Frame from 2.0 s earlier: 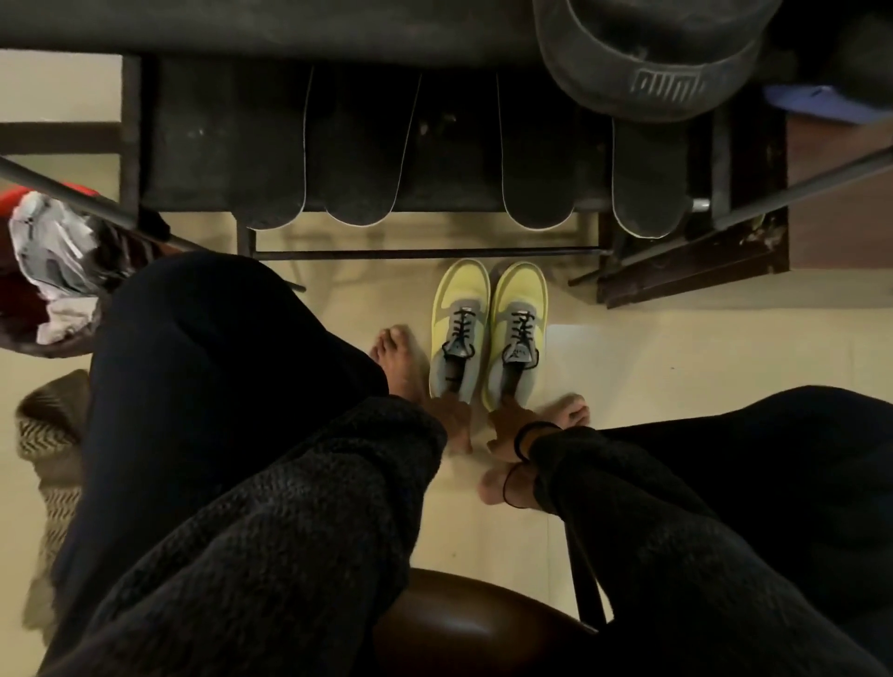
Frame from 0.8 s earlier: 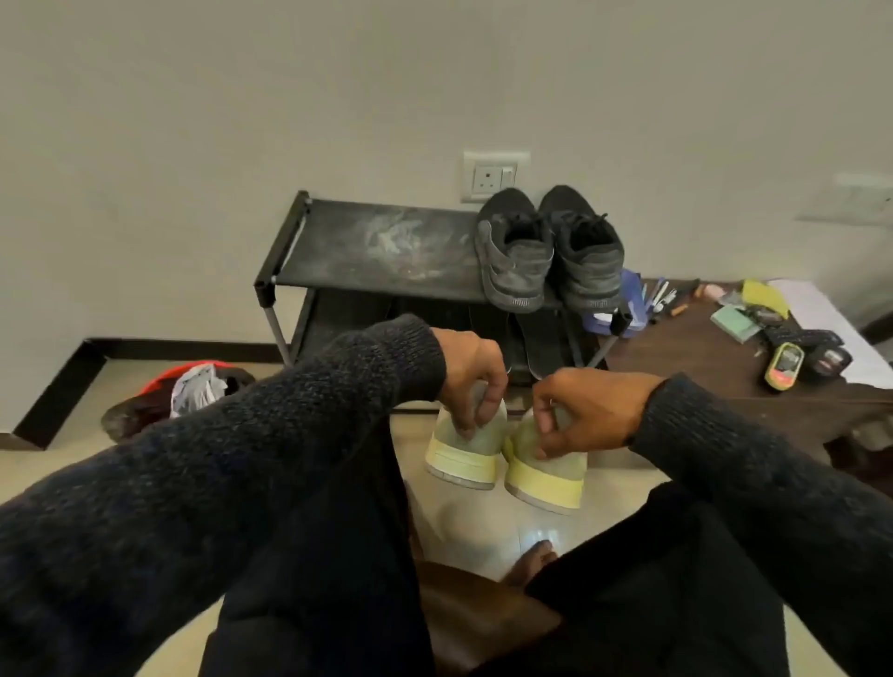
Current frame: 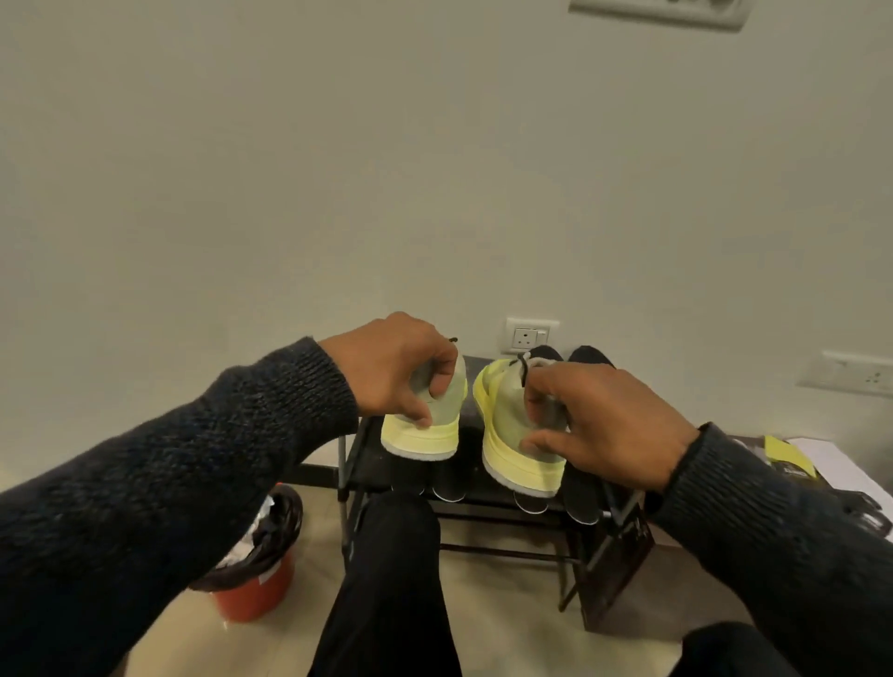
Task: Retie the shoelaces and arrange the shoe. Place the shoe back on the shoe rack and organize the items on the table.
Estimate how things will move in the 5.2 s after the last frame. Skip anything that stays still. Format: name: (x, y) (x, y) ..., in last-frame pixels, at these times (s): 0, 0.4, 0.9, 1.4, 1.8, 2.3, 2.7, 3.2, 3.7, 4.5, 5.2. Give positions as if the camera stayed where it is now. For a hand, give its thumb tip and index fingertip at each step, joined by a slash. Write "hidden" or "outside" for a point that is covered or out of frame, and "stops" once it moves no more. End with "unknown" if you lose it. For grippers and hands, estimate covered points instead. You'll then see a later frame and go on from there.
yellow and grey sneaker: (427, 412) (415, 381) (413, 375) (417, 374) (422, 368) (422, 368) hidden hidden hidden hidden hidden
yellow and grey sneaker: (519, 426) (486, 395) (472, 384) (467, 387) (477, 401) (477, 401) (477, 401) hidden hidden hidden hidden
brown cabinet door with metal handle: (703, 595) (703, 595) (703, 595) (703, 595) (703, 595) (703, 595) (703, 595) (702, 597) (730, 611) (725, 650) (666, 675)
left hand: (434, 424)/(436, 392) (413, 407)/(418, 389) (409, 399)/(416, 386) (431, 397)/(422, 385) (556, 392)/(552, 377) (769, 518)/(765, 500) (784, 596)/(785, 580) (738, 558)/(758, 554) (768, 587)/(777, 576) (782, 616)/(785, 610) (722, 660)/(738, 667)
right hand: (520, 443)/(535, 415) (481, 412)/(485, 398) (472, 398)/(472, 387) (466, 400)/(467, 392) (576, 375)/(586, 370) (798, 493)/(807, 497) (796, 620)/(805, 625) (773, 583)/(778, 582) (793, 623)/(794, 620) outside/(837, 660) outside

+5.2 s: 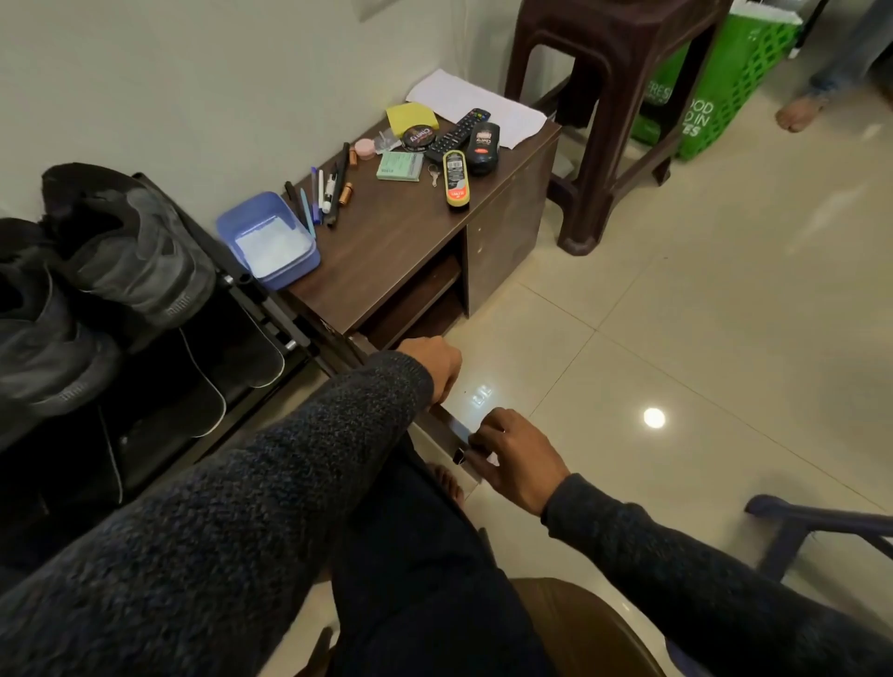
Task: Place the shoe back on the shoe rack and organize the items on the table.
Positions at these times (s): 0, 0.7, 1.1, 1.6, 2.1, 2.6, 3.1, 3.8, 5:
brown cabinet door with metal handle: (426, 416) (445, 417) stops
plain brown cabinet door: (507, 230) (507, 230) (511, 206) (521, 205) (571, 217) (593, 200) (604, 213) (602, 197) (602, 197)
left hand: (429, 397)/(441, 391) (445, 286)/(450, 285) (458, 242)/(472, 211) (482, 240)/(505, 215) (578, 253)/(605, 224) (630, 238)/(657, 193) (566, 222)/(574, 195) (478, 221)/(468, 193) (423, 224)/(408, 237)
right hand: (469, 453)/(472, 448) (479, 327)/(485, 334) (465, 242)/(483, 236) (477, 246)/(497, 239) (579, 263)/(604, 247) (655, 234)/(668, 228) (672, 210)/(683, 207) (554, 211)/(560, 203) (484, 206)/(489, 209)

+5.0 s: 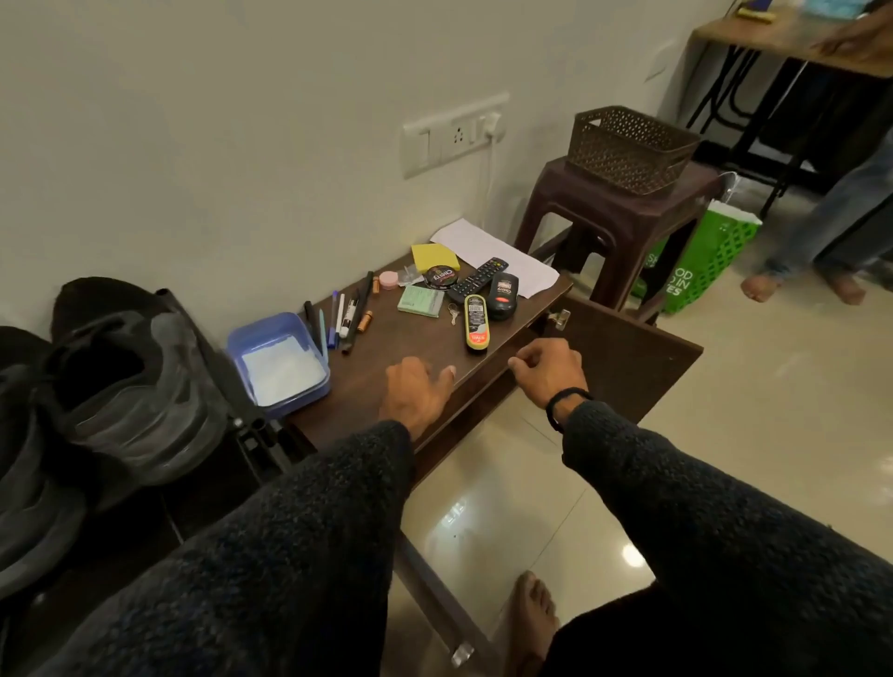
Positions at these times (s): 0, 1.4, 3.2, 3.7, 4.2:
yellow shoe shine sponge case: (476, 322) (481, 310) hidden hidden (385, 456)
black shoe shine sponge case: (502, 295) (509, 291) (419, 435) (408, 442) (409, 437)
left hand: (449, 370)/(429, 378) (489, 332)/(478, 328) unknown
right hand: (510, 359)/(514, 362) (501, 305)/(513, 308) (418, 430)/(436, 431) (409, 436)/(427, 437) (426, 427)/(441, 432)

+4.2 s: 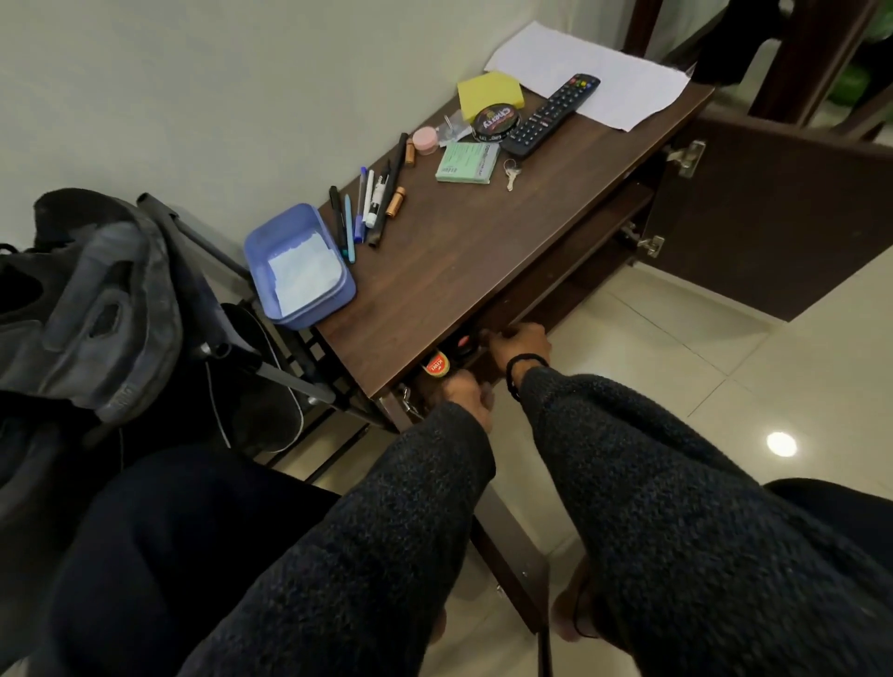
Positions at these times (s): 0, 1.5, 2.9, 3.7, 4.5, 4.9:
round black shoe polish tin: (495, 121) (510, 124) (537, 323) hidden hidden hidden
black remote control: (550, 114) (541, 108) (609, 274) (521, 298) hidden hidden
small green box: (467, 162) (467, 162) (467, 162) (467, 162) (470, 161) (452, 152)
left hand: (473, 378)/(474, 378) (513, 147)/(513, 89) (547, 341)/(539, 309) (533, 325)/(504, 291) (494, 164)/(439, 139) (477, 157)/(420, 127)
right hand: (482, 330)/(504, 335) (509, 118)/(563, 104) (637, 305)/(637, 293) (525, 288)/(538, 284) (504, 78)/(530, 91) (477, 119)/(530, 80)

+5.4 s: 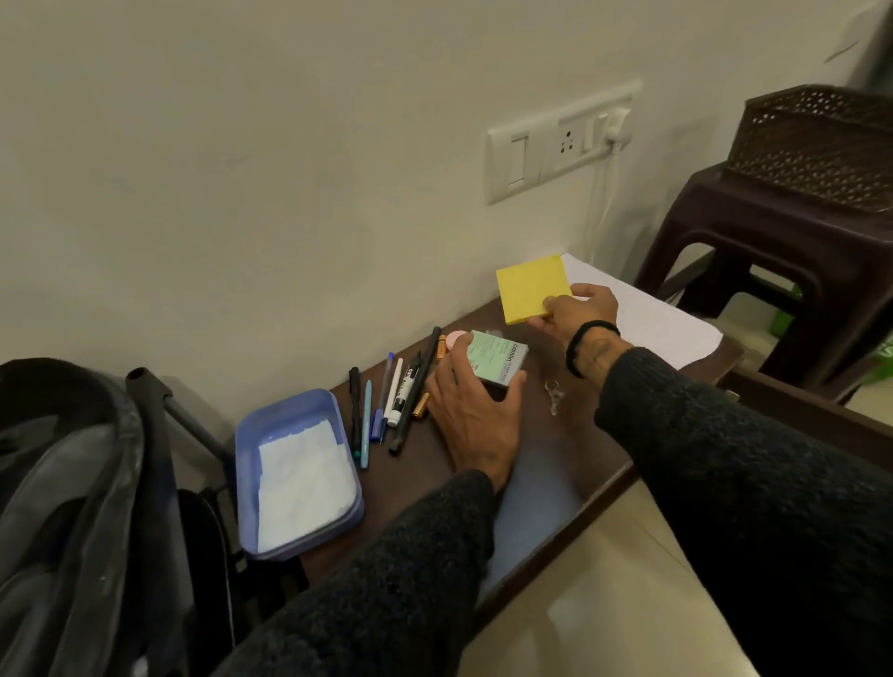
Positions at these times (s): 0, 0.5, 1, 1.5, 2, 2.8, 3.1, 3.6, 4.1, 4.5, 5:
small green box: (494, 357) (650, 433) (673, 570) (596, 481) hidden hidden hidden hidden (593, 488) stops
yellow sticky note pad: (533, 288) (683, 378) (703, 494) (630, 448) (619, 451) hidden hidden hidden (636, 454) stops
small round pink jar: (455, 339) (455, 339) (455, 339) (455, 339) (455, 339) (455, 339) (457, 341) (471, 341) (589, 342) (785, 409) (723, 439)
long thick black pen: (416, 389) (416, 389) (416, 389) (416, 389) (416, 389) hidden hidden hidden (528, 289) (803, 561) (685, 468)
left hand: (523, 373)/(465, 336) (674, 472)/(624, 405) (692, 607)/(670, 555) (600, 498)/(576, 462) (614, 525)/(601, 475) (454, 342)/(450, 321) (435, 344)/(441, 332) (434, 339)/(424, 326) (517, 299)/(517, 285) (850, 631)/(881, 624) (689, 490)/(701, 476)
right hand: (549, 309)/(571, 293) (725, 396)/(728, 375) (742, 520)/(743, 498) (646, 452)/(666, 447) (640, 447)/(646, 433) (473, 347)/(485, 314) (455, 350)/(465, 331) (461, 350)/(476, 331) (578, 347)/(605, 332) (776, 424)/(802, 403) (722, 451)/(731, 438)

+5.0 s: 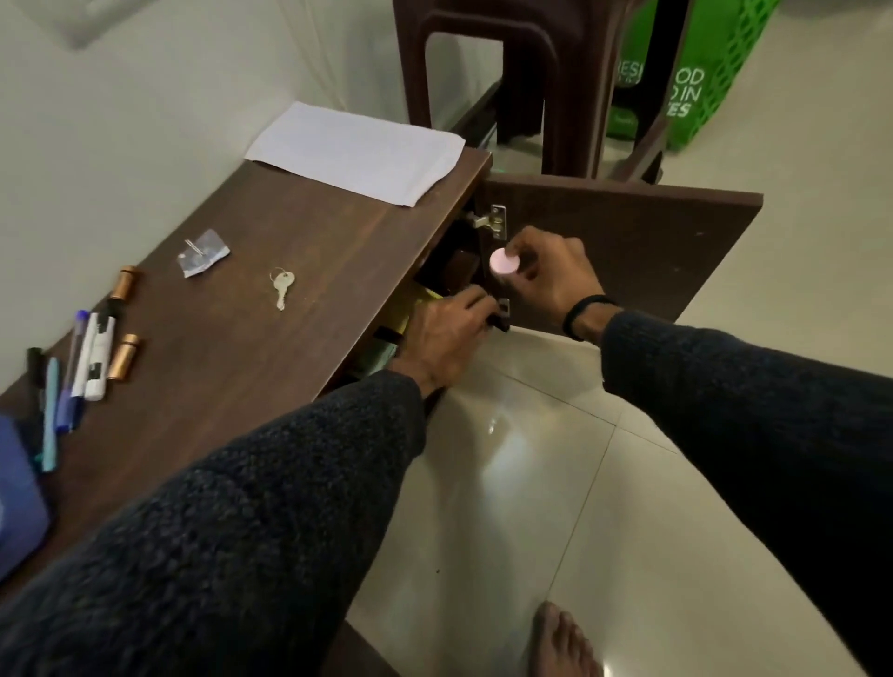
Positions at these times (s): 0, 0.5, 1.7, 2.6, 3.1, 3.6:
small round pink jar: (504, 261) (478, 260) hidden hidden hidden hidden
light blue pen: (50, 413) (50, 413) (50, 413) (46, 407) (44, 403) (75, 422)
left hand: (482, 328)/(491, 308) (453, 282)/(459, 261) (457, 381)/(451, 327) outside outside outside
right hand: (502, 275)/(508, 257) (481, 264)/(484, 259) (476, 244)/(475, 231) (30, 401)/(62, 393) (14, 454)/(78, 396) (62, 447)/(119, 376)

